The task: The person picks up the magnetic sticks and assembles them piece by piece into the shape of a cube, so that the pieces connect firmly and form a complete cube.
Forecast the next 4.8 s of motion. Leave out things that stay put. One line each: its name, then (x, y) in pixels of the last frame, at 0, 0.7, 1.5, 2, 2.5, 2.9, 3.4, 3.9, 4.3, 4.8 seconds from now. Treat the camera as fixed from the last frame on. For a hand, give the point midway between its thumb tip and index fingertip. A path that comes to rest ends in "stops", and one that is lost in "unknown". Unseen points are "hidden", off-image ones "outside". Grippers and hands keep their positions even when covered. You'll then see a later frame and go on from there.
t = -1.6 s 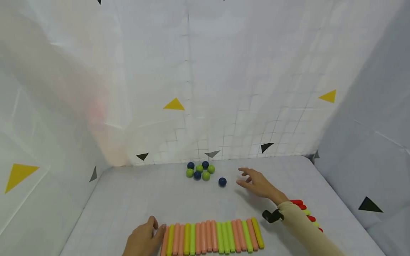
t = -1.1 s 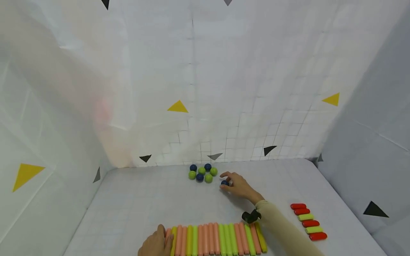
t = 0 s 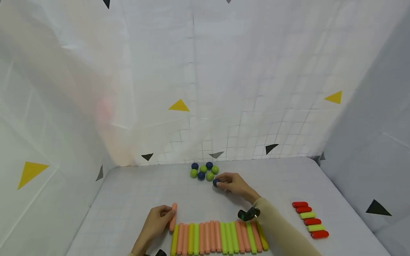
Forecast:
dark blue magnetic ball: (217, 183) (201, 188) (196, 190) (194, 190) (183, 189) stops
long pink magnetic stick: (173, 217) (191, 207) (193, 206) (191, 206) (180, 204) stops
left hand: (179, 211) (197, 201) (199, 200) (198, 201) (187, 199) (185, 199) stops
right hand: (220, 183) (205, 186) (200, 189) (204, 190) (198, 207) (189, 218) (184, 223) (182, 228) stops

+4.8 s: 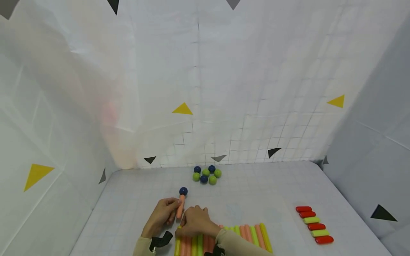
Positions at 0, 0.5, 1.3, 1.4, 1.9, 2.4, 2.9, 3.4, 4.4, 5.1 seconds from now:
long yellow magnetic stick: (178, 242) (185, 221) (203, 188) (202, 188) (200, 190) stops
green magnetic ball: (213, 180) (213, 180) (213, 180) (213, 180) (213, 180) (213, 180) (213, 180) (211, 177) (216, 185) (215, 189)
right hand: (184, 231) (193, 211) (213, 188) (213, 188) (212, 189) (212, 190) (213, 189) (216, 180) (219, 183) (214, 191)

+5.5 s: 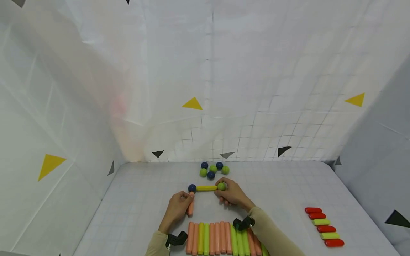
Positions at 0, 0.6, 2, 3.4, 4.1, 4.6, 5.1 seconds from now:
long pink magnetic stick: (190, 238) (190, 238) (190, 238) (210, 206) (219, 198) (220, 197) (222, 194)
right hand: (219, 190) (218, 186) (191, 230) (212, 206) (222, 196) (223, 194) (227, 194)

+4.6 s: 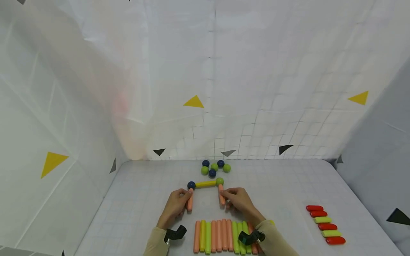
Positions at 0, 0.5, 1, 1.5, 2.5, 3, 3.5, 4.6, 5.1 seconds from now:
dark blue magnetic ball: (192, 186) (192, 188) (194, 192) (197, 193) (202, 200) (201, 207) (202, 212) stops
long pink magnetic stick: (190, 200) (195, 200) (203, 205) (207, 206) (216, 208) stops
long yellow magnetic stick: (206, 184) (206, 185) (207, 186) (209, 186) (210, 187) (204, 192) (200, 196) stops
green magnetic ball: (220, 181) (219, 180) (219, 180) (221, 179) (216, 178) (206, 180) (199, 182) stops
long pink magnetic stick: (222, 196) (223, 192) (226, 191) (230, 188) (229, 184) (220, 184) (213, 184) stops
green magnetic ball: (227, 168) (227, 168) (227, 168) (227, 168) (227, 168) (227, 168) (227, 168) (228, 171) (229, 182)
left hand: (196, 193) (197, 198) (202, 202) (200, 199) (212, 201) (209, 208) (207, 203) stops
right hand: (224, 192) (228, 192) (232, 188) (234, 185) (237, 183) (228, 184) (225, 180) (234, 169) (228, 184)

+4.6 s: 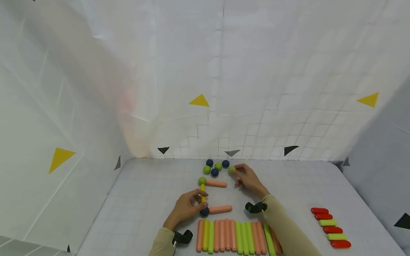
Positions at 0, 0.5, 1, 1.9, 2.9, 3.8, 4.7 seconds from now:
green magnetic ball: (232, 171) (232, 183) (230, 183) (230, 181) stops
right hand: (238, 170) (232, 184) (228, 186) (228, 181) (227, 179) (232, 177) (222, 210)

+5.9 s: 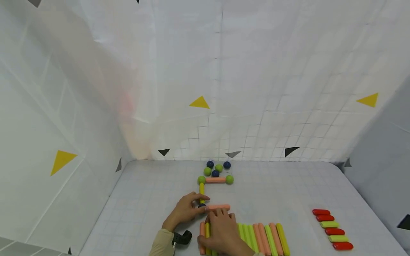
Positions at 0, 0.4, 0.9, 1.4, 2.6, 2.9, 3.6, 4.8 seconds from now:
long pink magnetic stick: (202, 238) (203, 235) (208, 222) (234, 193) stops
dark blue magnetic ball: (227, 165) (227, 165) (227, 165) (227, 165) (227, 165) (227, 165) (232, 168) (237, 200)
right hand: (206, 232) (208, 235) (212, 221) (237, 192) (240, 189) (239, 166) (234, 169) (240, 201)

